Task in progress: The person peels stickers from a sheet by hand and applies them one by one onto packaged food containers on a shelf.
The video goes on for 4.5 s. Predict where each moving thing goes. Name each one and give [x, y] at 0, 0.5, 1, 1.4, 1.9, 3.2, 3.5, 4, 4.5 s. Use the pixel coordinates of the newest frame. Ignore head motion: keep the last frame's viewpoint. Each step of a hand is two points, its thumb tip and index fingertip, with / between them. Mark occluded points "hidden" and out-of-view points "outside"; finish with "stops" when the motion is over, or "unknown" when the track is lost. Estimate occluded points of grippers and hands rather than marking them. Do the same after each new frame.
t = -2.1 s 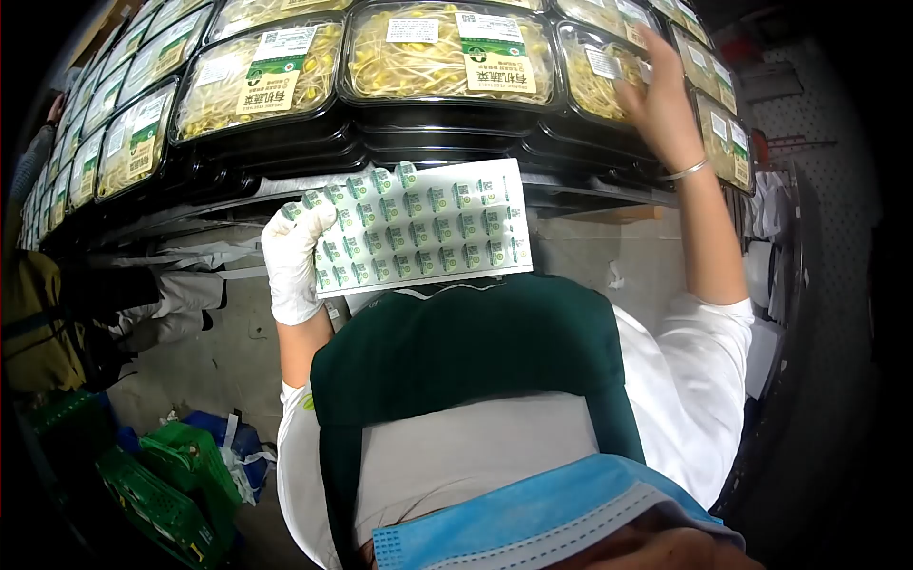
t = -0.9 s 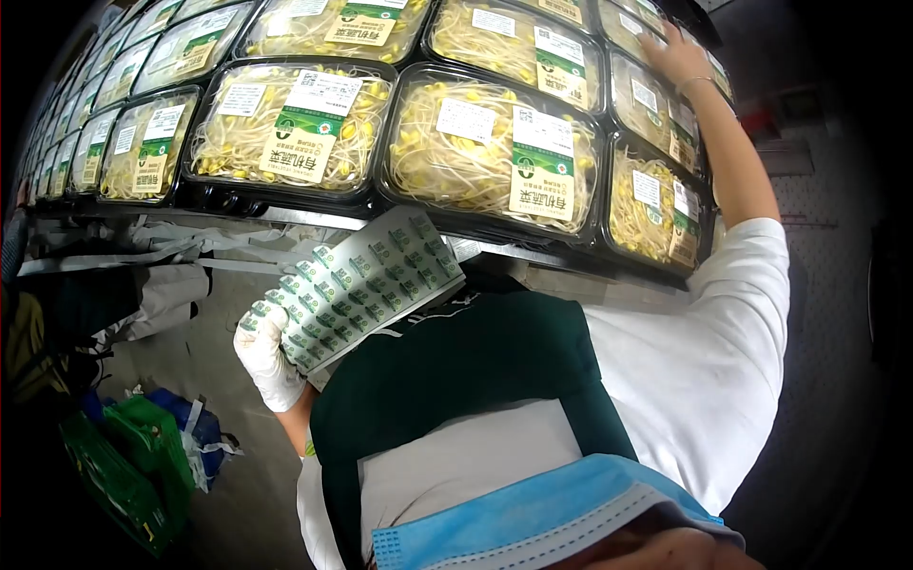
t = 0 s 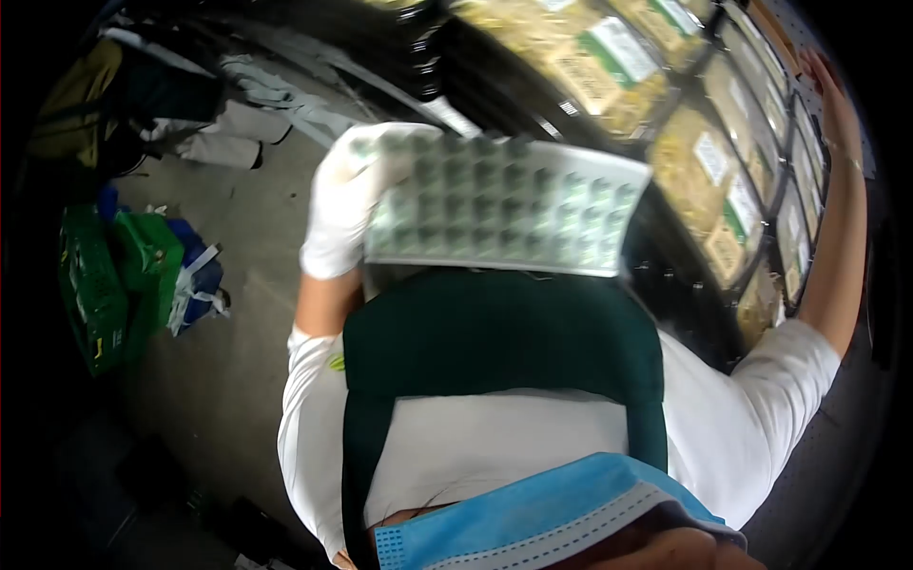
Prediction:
white sheet of green stickers: [499, 204] [419, 203] [448, 180] [463, 184] [458, 188] [430, 146] [305, 158] [355, 126] [397, 68]
left hand: [397, 154]/[402, 136] [385, 140]/[399, 135] [385, 110]/[390, 111] [392, 111]/[399, 116] [371, 126]/[383, 130] [340, 99]/[350, 91] [306, 97]/[314, 83] [305, 99]/[340, 83] [329, 34]/[338, 24]

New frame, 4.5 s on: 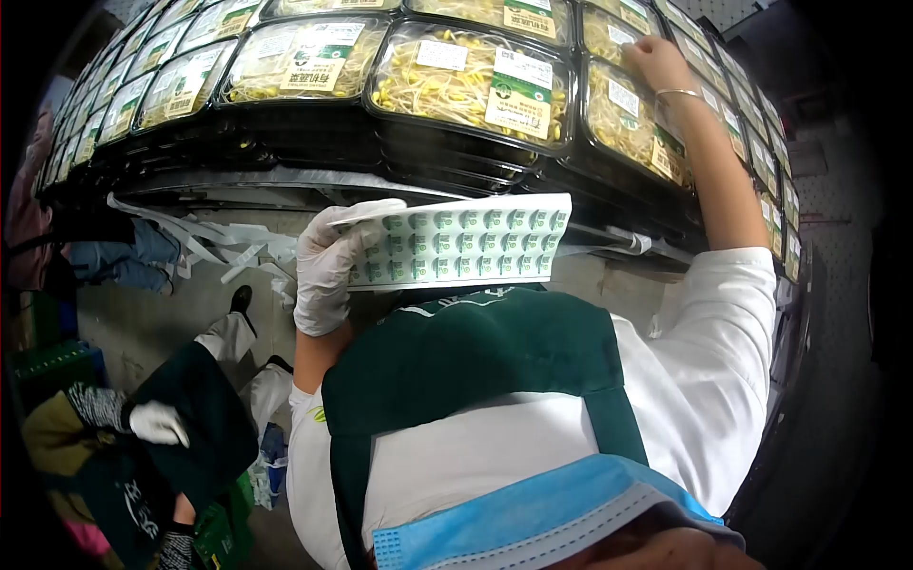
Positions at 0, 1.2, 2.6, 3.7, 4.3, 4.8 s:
white sheet of green stickers: [456, 242] [395, 265] [387, 219] [386, 213] [277, 205] [214, 270]
left hand: [374, 232]/[370, 215] [324, 255]/[320, 253] [299, 235]/[302, 234] [303, 244]/[293, 248] [233, 202]/[237, 188] [180, 239]/[190, 231]
right hand: [625, 40]/[636, 48] [478, 188]/[463, 147] outside outside [264, 136]/[253, 104] [208, 234]/[187, 231]

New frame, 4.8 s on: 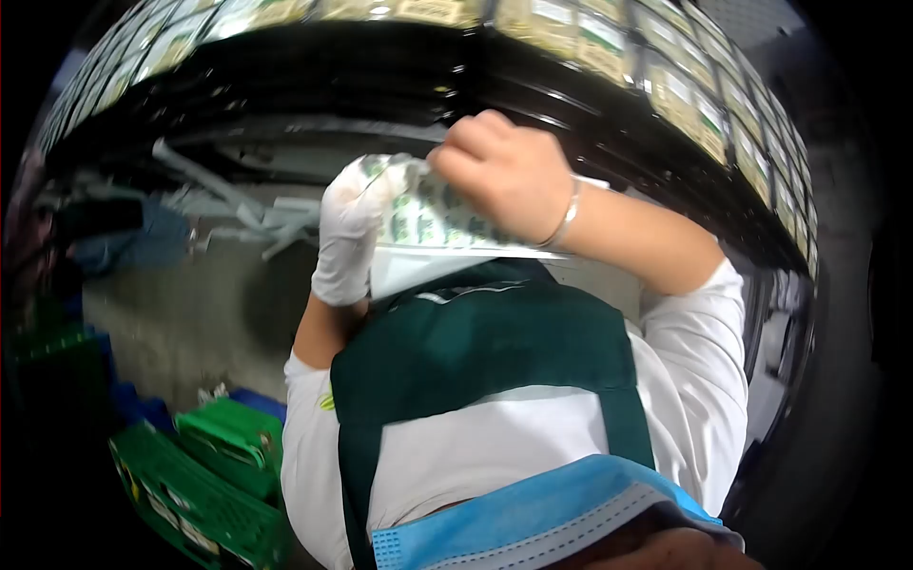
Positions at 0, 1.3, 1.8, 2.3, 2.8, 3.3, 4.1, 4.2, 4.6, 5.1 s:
white sheet of green stickers: [449, 217] [454, 193] [424, 192] [421, 192] [423, 188] [430, 184] [452, 107] [452, 100] [412, 114] [392, 106]
left hand: [398, 172]/[408, 167] [368, 176]/[371, 174] [343, 182]/[346, 182] [345, 182]/[347, 181] [341, 181]/[346, 177] [342, 177]/[345, 169] [420, 79]/[425, 70] [413, 100]/[419, 95] [349, 115]/[347, 111] [343, 112]/[340, 105]
right hand: [467, 173]/[445, 163] [686, 54]/[714, 45] [697, 83]/[702, 92] [700, 93]/[712, 94] [591, 35]/[600, 15] [613, 10]/outside [422, 55]/[424, 43] [434, 25]/[429, 8] outside outside

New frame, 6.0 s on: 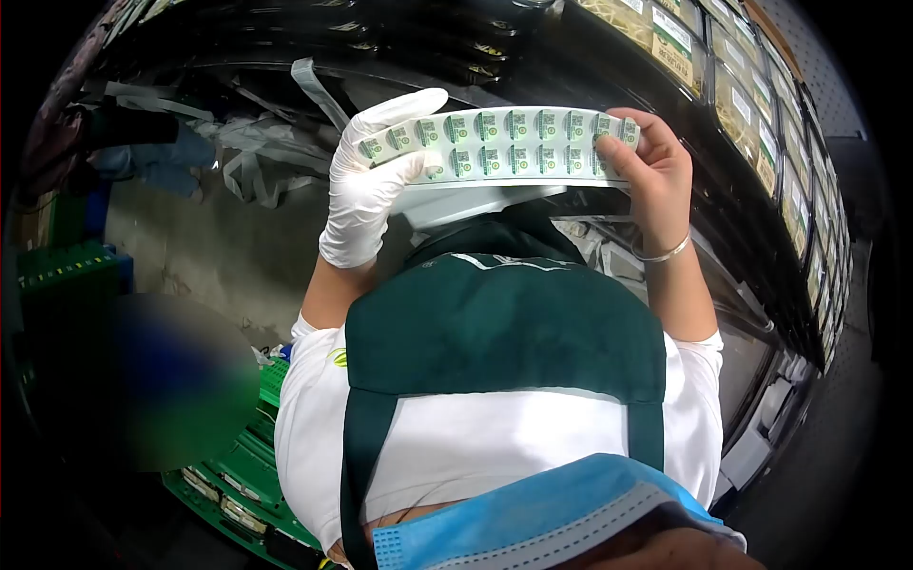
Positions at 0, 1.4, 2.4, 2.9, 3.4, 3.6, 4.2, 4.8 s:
white sheet of green stickers: [502, 150] [496, 159] [488, 152] [490, 140] [442, 144] [419, 137] [335, 104] [387, 84]
left hand: [433, 141]/[428, 115] [424, 121]/[411, 122] [411, 135]/[395, 141] [415, 136]/[400, 139] [363, 112]/[364, 97] [340, 96]/[352, 84] [304, 75]/[315, 71] [375, 51]/[383, 49]
right hand: [608, 135]/[611, 120] [732, 123]/[760, 92] [730, 28]/[742, 22] outside unknown

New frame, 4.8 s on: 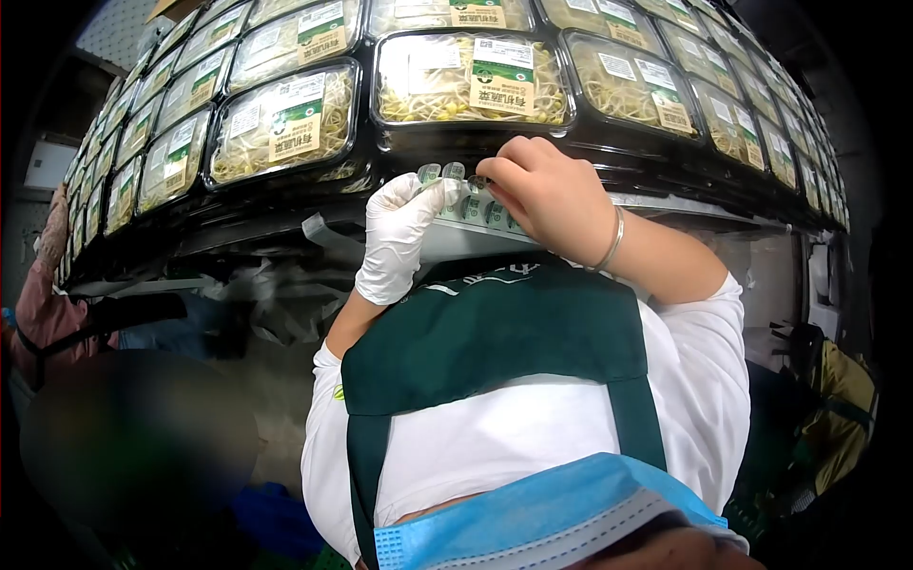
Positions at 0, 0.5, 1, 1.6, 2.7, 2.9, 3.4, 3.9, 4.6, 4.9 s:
white sheet of green stickers: [478, 217] [513, 221] [488, 221] [460, 217] [406, 244] [373, 288] [363, 297] [381, 251] [363, 250] [359, 212]
small green oval sticker: hidden hidden hidden hidden hidden hidden [563, 130] [370, 247] [344, 245] [328, 279]
left hand: [450, 187]/[453, 182] [441, 188]/[438, 193] [412, 206]/[411, 205] [387, 217]/[385, 216] [347, 257]/[345, 240] [317, 291]/[314, 275] [307, 300]/[303, 285] [378, 263]/[387, 254] [355, 246]/[360, 238] [352, 222]/[353, 213]
right hand: [500, 191]/[490, 177] [653, 67]/[664, 18] [616, 8]/outside outside outside [533, 88]/[539, 82] [562, 133]/[561, 128] [390, 240]/[373, 245] [347, 247]/[334, 227] [336, 278]/[333, 269]

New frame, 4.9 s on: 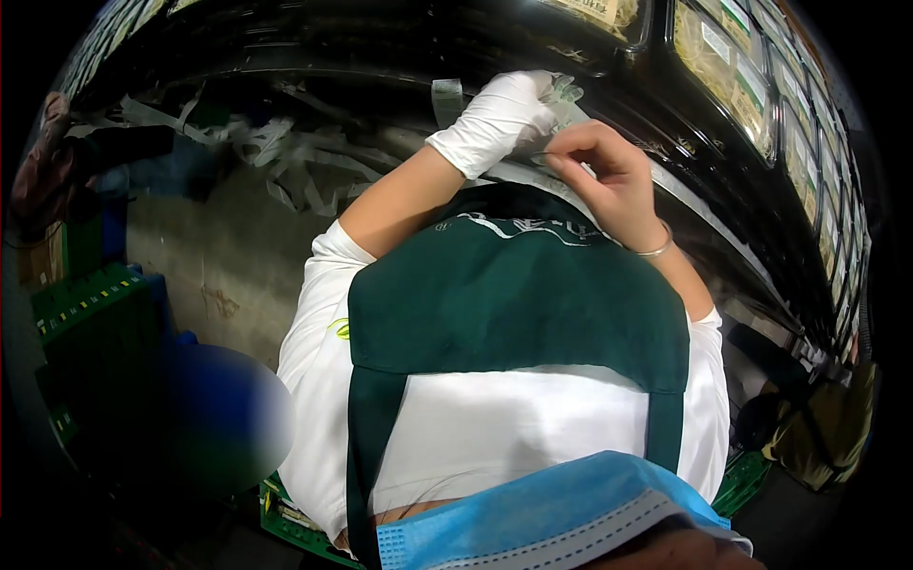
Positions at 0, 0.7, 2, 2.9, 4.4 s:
white sheet of green stickers: [564, 107] [571, 163] [582, 177] [541, 115] [368, 121]
left hand: [553, 112]/[550, 104] [531, 135]/[539, 123] [533, 146]/[537, 140] [476, 110]/[487, 93] [284, 130]/[281, 125]
right hand: [554, 161]/[557, 150] [745, 61]/[742, 67] outside outside [460, 44]/[412, 2]

